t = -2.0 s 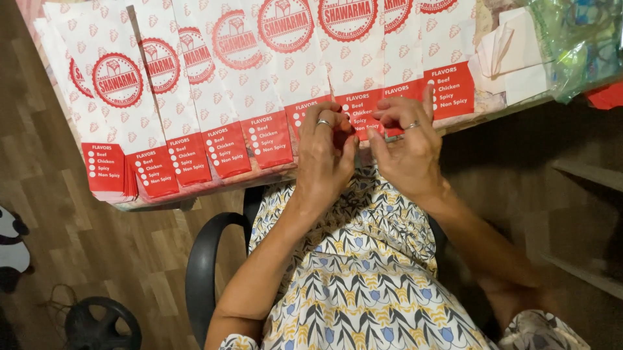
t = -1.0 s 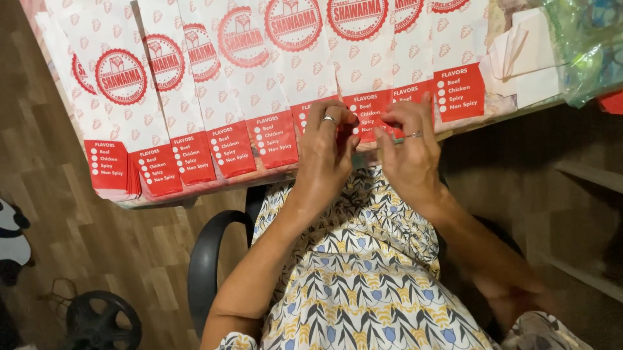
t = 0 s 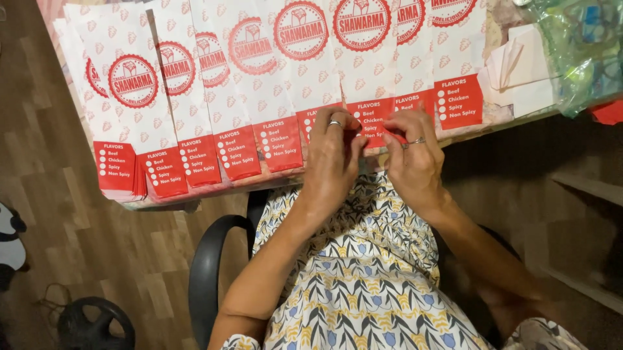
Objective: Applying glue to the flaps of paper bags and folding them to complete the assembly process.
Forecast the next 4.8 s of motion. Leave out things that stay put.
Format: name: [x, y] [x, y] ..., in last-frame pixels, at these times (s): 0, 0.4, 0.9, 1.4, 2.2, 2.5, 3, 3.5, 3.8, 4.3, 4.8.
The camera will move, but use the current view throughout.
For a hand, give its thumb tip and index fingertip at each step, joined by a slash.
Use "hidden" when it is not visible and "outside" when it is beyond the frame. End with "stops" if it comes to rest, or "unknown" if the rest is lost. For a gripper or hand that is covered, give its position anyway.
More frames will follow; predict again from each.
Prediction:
left hand: [368, 141]/[358, 131] [361, 144]/[361, 136] [317, 161]/[315, 148] [314, 158]/[312, 150] [315, 162]/[311, 158] [316, 159]/[311, 158] [317, 155]/[304, 155] [330, 151]/[310, 148] [312, 151]/[305, 144] [325, 150]/[311, 140] [307, 151]/[311, 144]
right hand: [383, 130]/[386, 122] [389, 128]/[386, 122] [334, 161]/[330, 147] [333, 159]/[329, 148] [339, 158]/[334, 155] [337, 151]/[340, 153] [323, 147]/[333, 144] [335, 142]/[333, 140] [332, 140]/[332, 137] [335, 141]/[334, 137] [317, 148]/[329, 136]

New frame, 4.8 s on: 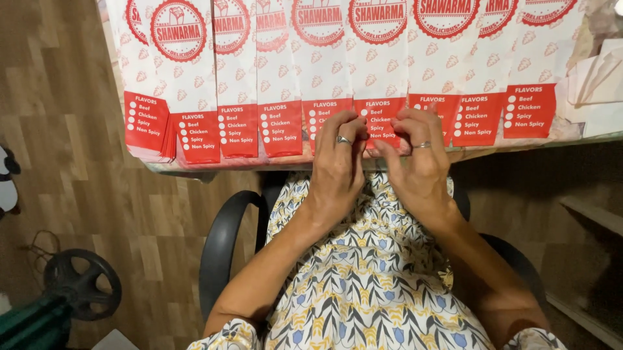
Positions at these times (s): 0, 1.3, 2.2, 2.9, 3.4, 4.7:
red and white shawarma paper bag: [322, 55] [315, 58] [316, 61] [314, 63] stops
left hand: [359, 138]/[366, 131] [311, 158]/[313, 146] [313, 146]/[307, 152] [317, 142]/[306, 133] [304, 143]/[301, 130] [271, 163]/[266, 152]
right hand: [375, 136]/[393, 125] [333, 157]/[333, 144] [335, 143]/[340, 149] [340, 139]/[338, 136] [331, 138]/[336, 130] [301, 157]/[293, 145]

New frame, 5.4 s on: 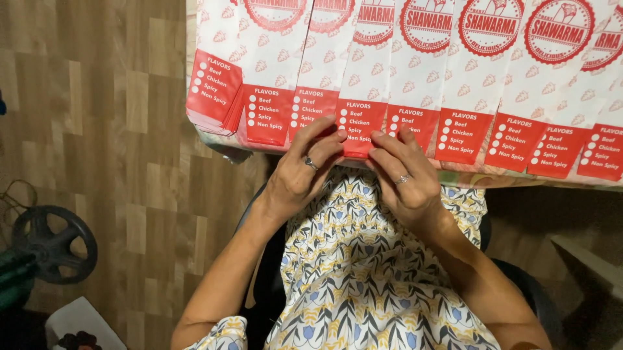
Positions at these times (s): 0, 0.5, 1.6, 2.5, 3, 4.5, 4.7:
red and white shawarma paper bag: [325, 44] [325, 44] [325, 44] [325, 44] [325, 44] [329, 56] [329, 56]
left hand: [343, 155]/[342, 144] [340, 153]/[341, 150] [340, 144]/[341, 136] [355, 145]/[341, 132] [335, 143]/[339, 133] [292, 153]/[291, 147] [291, 153]/[291, 148]
right hand: [364, 160]/[367, 150] [367, 157]/[369, 154] [373, 141]/[373, 134] [374, 143]/[374, 138] [362, 144]/[369, 139] [317, 155]/[316, 151] [316, 156]/[317, 152]

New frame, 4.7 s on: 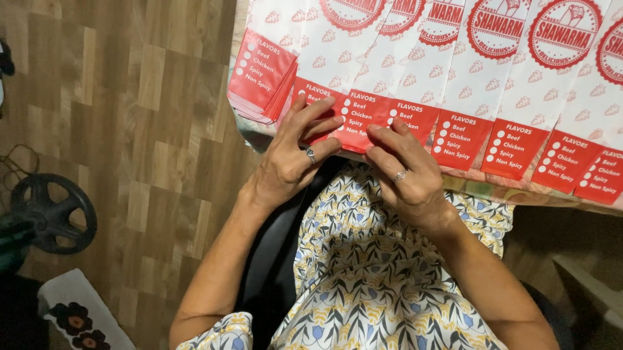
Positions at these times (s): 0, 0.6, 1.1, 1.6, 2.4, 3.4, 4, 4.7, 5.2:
left hand: [339, 149]/[338, 144] [344, 135]/[333, 137] [347, 131]/[334, 122] [345, 132]/[334, 118] [349, 133]/[336, 119] [293, 138]/[297, 113] [290, 135]/[292, 126] [295, 122]/[284, 125] [276, 115]/[277, 102]
right hand: [363, 154]/[365, 151] [368, 143]/[374, 149] [361, 137]/[370, 136] [368, 140]/[372, 135] [369, 140]/[373, 135] [300, 147]/[306, 131] [310, 145]/[313, 139] [314, 130]/[322, 137] [322, 128]/[319, 123]

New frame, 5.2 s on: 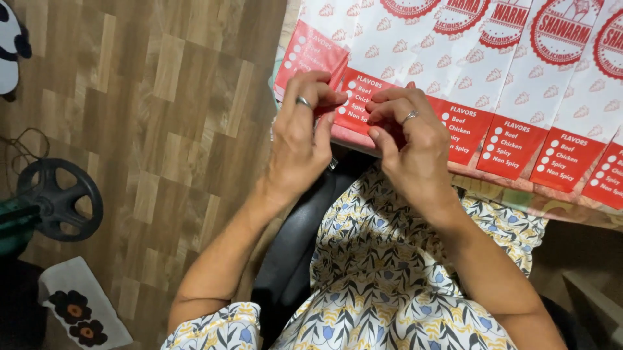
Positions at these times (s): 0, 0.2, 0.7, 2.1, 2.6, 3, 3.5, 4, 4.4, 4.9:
red and white shawarma paper bag: [394, 32] [394, 30] [399, 30] [439, 29] stops
left hand: [329, 107]/[333, 94] [355, 120]/[337, 93] [333, 111]/[323, 96] [331, 114]/[349, 101] [408, 136]/[391, 116] [390, 128]/[385, 113] [386, 127]/[385, 112] [390, 128]/[381, 108] [346, 141]/[341, 125] [524, 18]/outside
right hand: [373, 124]/[373, 119] [374, 122]/[374, 119] [357, 118]/[375, 117] [408, 133]/[411, 116] [414, 140]/[423, 132] [418, 142]/[416, 134] [428, 174]/[414, 160] [433, 174]/[417, 156] [453, 165]/[442, 156] outside

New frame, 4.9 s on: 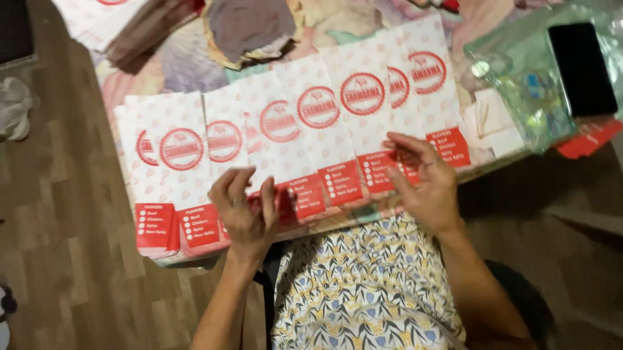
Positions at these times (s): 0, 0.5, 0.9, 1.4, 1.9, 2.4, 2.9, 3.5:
round gray cloth pad: [251, 23] [335, 30] [340, 14] [338, 14] [331, 15] [329, 15] stops
left hand: [265, 178]/[251, 169] [332, 65]/[310, 46] [321, 61]/[312, 37] [339, 46]/outside [314, 42]/[310, 27] [315, 37]/[307, 34] [324, 48]/[320, 27] [333, 61]/[321, 56]
right hand: [386, 170]/[392, 136] [338, 67]/[334, 42] [374, 62]/[373, 40] [361, 44]/[357, 11] [353, 44]/[350, 23] [352, 36]/[356, 28] [349, 61]/[340, 33] [349, 68]/[339, 55]

